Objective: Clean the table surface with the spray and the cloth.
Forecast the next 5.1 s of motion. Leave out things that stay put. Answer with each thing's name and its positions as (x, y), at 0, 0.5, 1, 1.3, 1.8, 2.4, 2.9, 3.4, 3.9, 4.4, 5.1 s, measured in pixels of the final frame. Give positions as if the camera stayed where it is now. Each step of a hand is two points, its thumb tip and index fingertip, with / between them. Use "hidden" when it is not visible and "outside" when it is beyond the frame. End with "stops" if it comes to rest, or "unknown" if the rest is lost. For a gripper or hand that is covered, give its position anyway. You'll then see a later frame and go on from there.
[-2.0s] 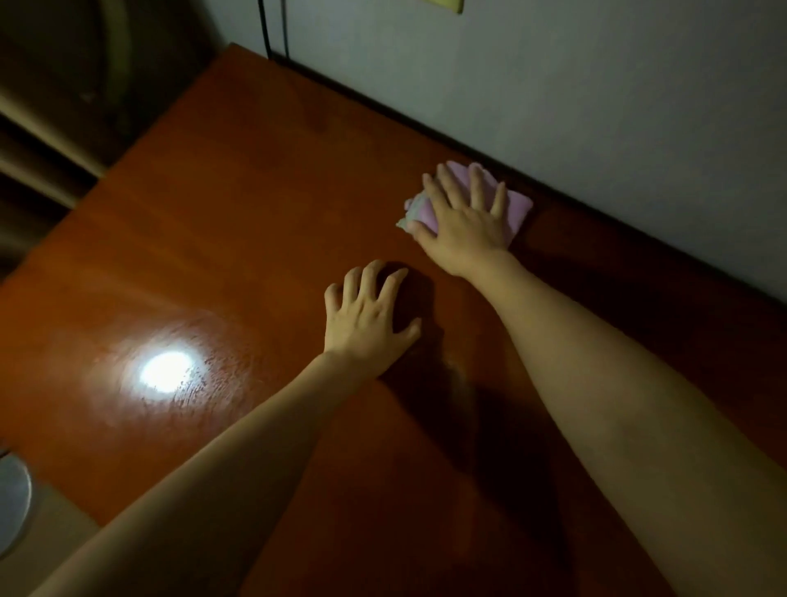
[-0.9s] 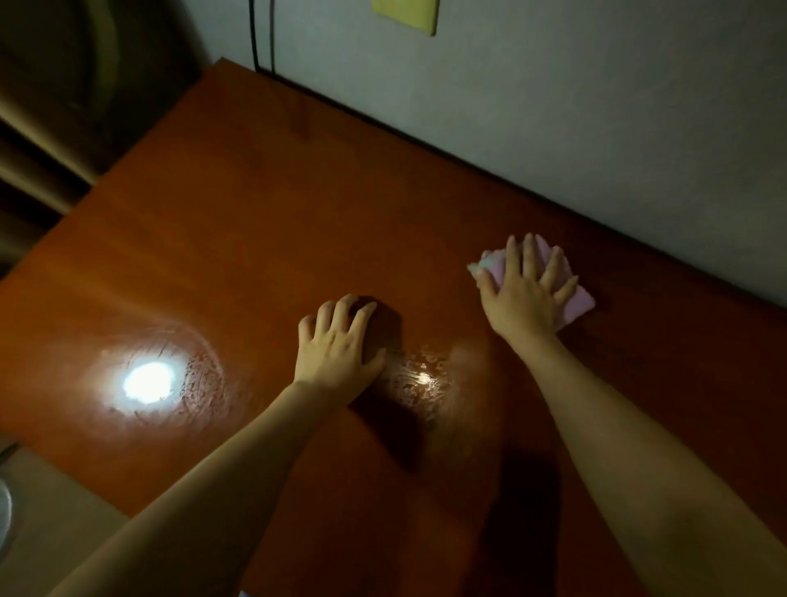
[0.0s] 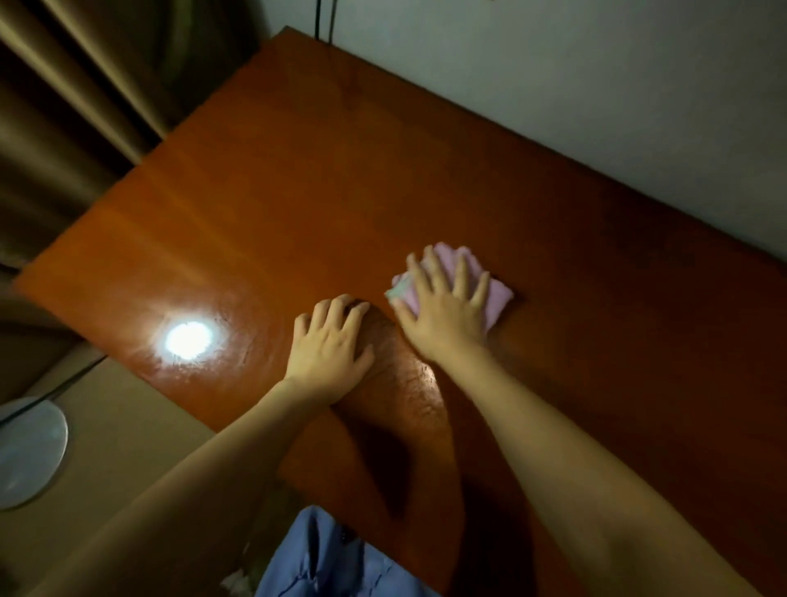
pink cleaning cloth: (453, 287) (520, 341) (459, 452) (451, 418) (482, 505) (483, 519) (494, 441) (567, 356) (583, 342) (598, 333) (621, 244)
left hand: (374, 341)/(363, 300) (364, 382)/(359, 334) (365, 415)/(360, 363) (346, 438)/(345, 387) (357, 451)/(352, 396) (412, 447)/(411, 389) (433, 406)/(427, 355) (460, 353)/(456, 307) (490, 304)/(482, 260) (502, 276)/(496, 234) (515, 235)/(512, 195)
right hand: (397, 294)/(415, 250) (462, 323)/(495, 287) (400, 477)/(415, 420) (389, 411)/(417, 362) (419, 504)/(439, 446) (424, 536)/(440, 480) (432, 447)/(450, 392) (513, 334)/(549, 300) (529, 345)/(543, 313) (542, 339)/(549, 308) (568, 228)/(588, 211)

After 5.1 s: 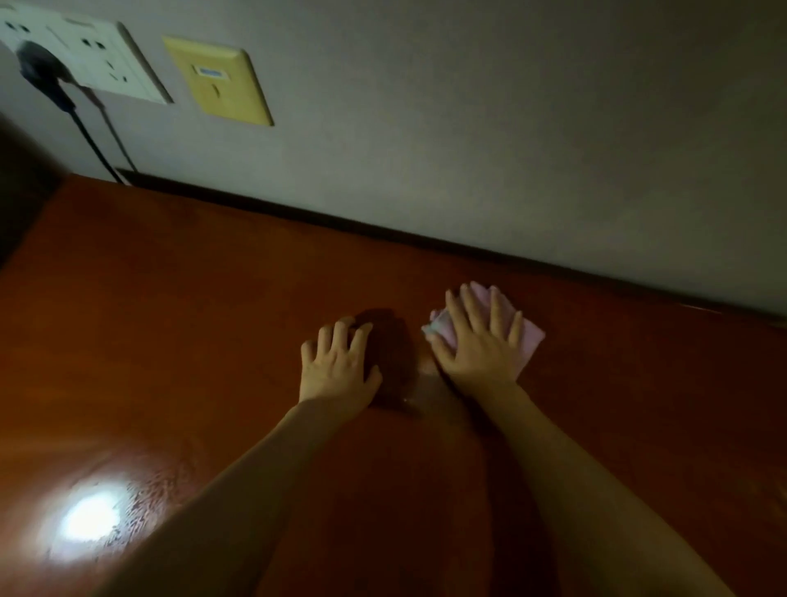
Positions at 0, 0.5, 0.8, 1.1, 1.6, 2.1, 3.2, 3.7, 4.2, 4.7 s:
pink cleaning cloth: (486, 329) (458, 299) (517, 290) (485, 323) (565, 300) (603, 379) (480, 409) (529, 475) (474, 591) outside
left hand: (380, 356)/(366, 311) (398, 347)/(384, 301) (411, 348)/(393, 299) (418, 352)/(396, 302) (434, 363)/(401, 312) (450, 402)/(422, 348) (403, 518)/(373, 458) (391, 564)/(364, 500) outside/(302, 572) outside
right hand: (430, 329)/(449, 295) (408, 315)/(413, 270) (467, 282)/(486, 247) (432, 339)/(437, 297) (514, 287)/(532, 257) (549, 380)/(557, 336) (423, 415)/(434, 365) (470, 493)/(475, 419) outside/(417, 539) outside/(356, 565)

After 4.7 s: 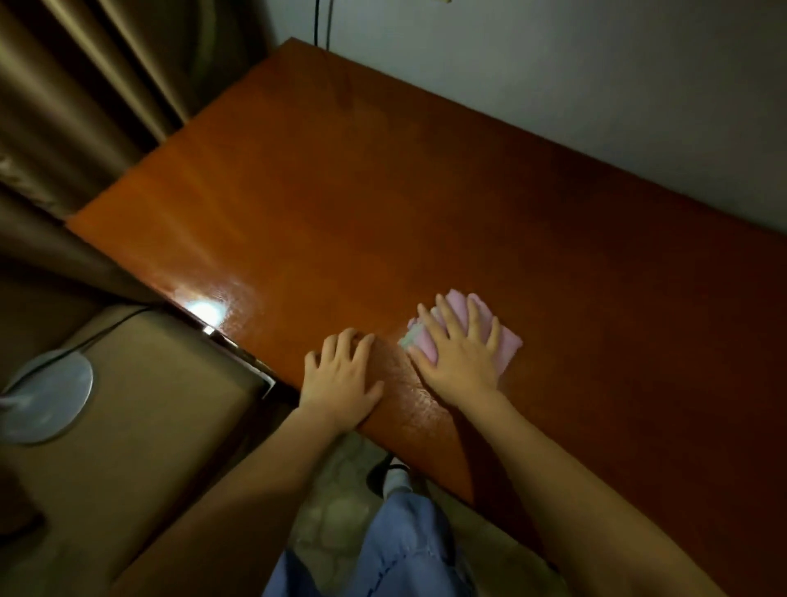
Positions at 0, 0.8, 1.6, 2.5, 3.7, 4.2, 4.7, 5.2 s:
pink cleaning cloth: (462, 336) (443, 402) (527, 454) (636, 355) (589, 280) (610, 202) (657, 198) (718, 254)
left hand: (387, 372)/(372, 324) (377, 399)/(365, 347) (457, 385)/(448, 337) (515, 328)/(505, 286) (529, 240)/(521, 210) (550, 221)/(547, 193) (563, 211)/(560, 183) (598, 230)/(592, 202)
right hand: (409, 340)/(422, 300) (389, 416)/(397, 367) (473, 468)/(483, 425) (582, 343)/(591, 316) (543, 290)/(552, 255) (570, 197)/(590, 173) (618, 185)/(634, 166) (675, 249)/(675, 228)

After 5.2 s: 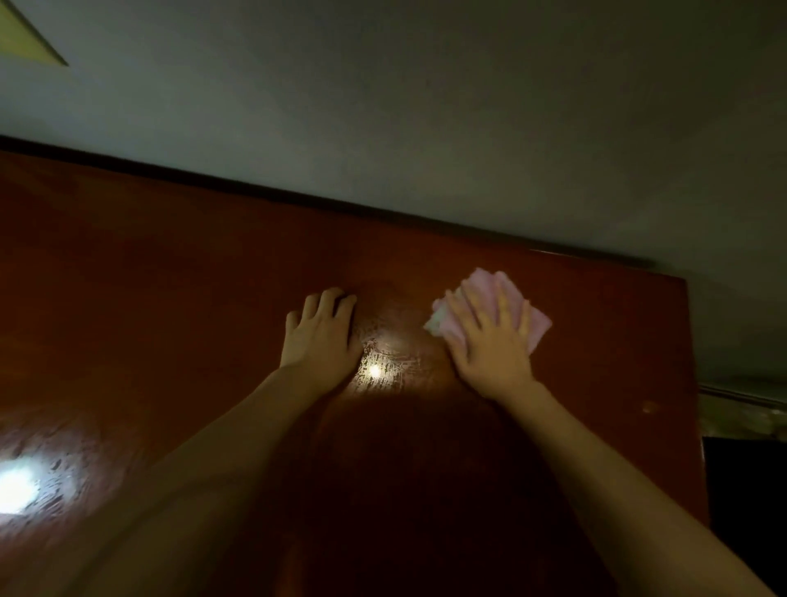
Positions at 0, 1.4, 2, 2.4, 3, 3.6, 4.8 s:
pink cleaning cloth: (491, 315) (496, 458) outside (379, 575) outside outside (569, 478)
left hand: (360, 326)/(351, 285) (335, 473)/(328, 416) (258, 577)/(254, 515) outside/(263, 573) outside outside/(345, 591) (433, 414)/(427, 365)
right hand: (445, 326)/(450, 285) (445, 470)/(444, 425) outside/(373, 584) (313, 591)/(322, 528) outside/(399, 571) outside/(521, 568) (519, 475)/(544, 420)

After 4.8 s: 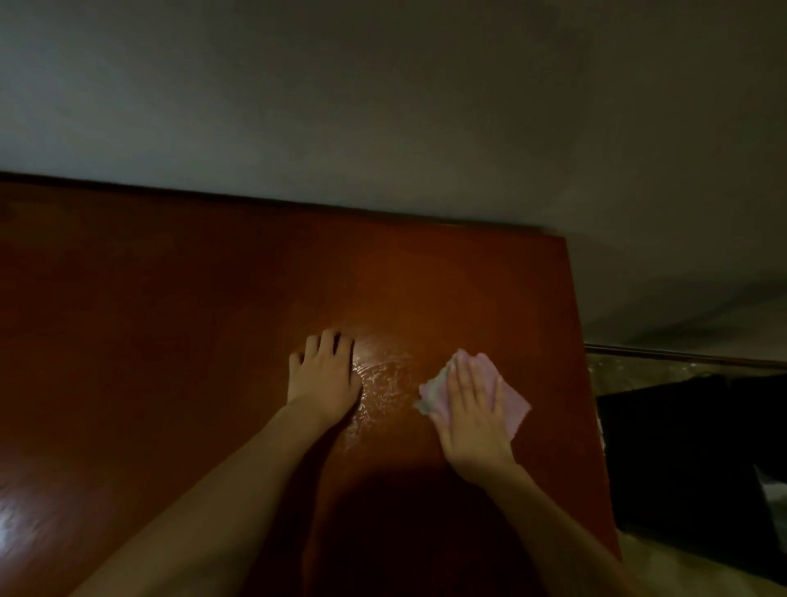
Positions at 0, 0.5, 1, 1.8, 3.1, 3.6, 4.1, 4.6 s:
pink cleaning cloth: (475, 398) (445, 320) (427, 248) (456, 270) (445, 377) (520, 468) outside outside
left hand: (358, 362)/(351, 323) (363, 322)/(354, 287) (340, 307)/(330, 275) (396, 298)/(386, 264) (361, 431)/(353, 385) (329, 533)/(318, 475) outside/(327, 581) outside
right hand: (433, 401)/(453, 357) (407, 330)/(419, 294) (390, 243)/(404, 215) (423, 271)/(421, 244) (400, 378)/(403, 340) (472, 453)/(485, 414) outside/(424, 584) outside/(320, 592)

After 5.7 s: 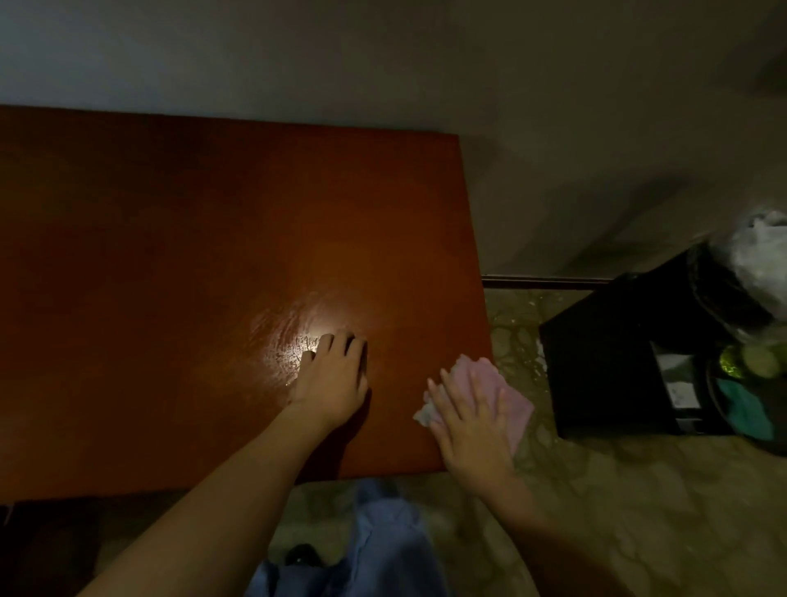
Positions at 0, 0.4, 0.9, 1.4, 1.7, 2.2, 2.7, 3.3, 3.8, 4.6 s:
pink cleaning cloth: (477, 405) (395, 362) (405, 263) (455, 271) (392, 234) (413, 202) (416, 230) (374, 197) (407, 142) (380, 225)
left hand: (367, 361)/(363, 327) (344, 322)/(336, 289) (330, 278)/(314, 250) (356, 268)/(345, 242) (323, 259)/(311, 233) (315, 236)/(304, 211) (333, 201)/(326, 178) (318, 192)/(307, 168) (314, 182)/(303, 157) (274, 236)/(259, 216)
right hand: (434, 414)/(436, 383) (357, 395)/(352, 372) (362, 274)/(359, 245) (414, 277)/(426, 250) (349, 240)/(357, 213) (374, 205)/(378, 186) (382, 242)/(379, 232) (345, 215)/(336, 205) (372, 141)/(373, 122) (345, 233)/(349, 216)

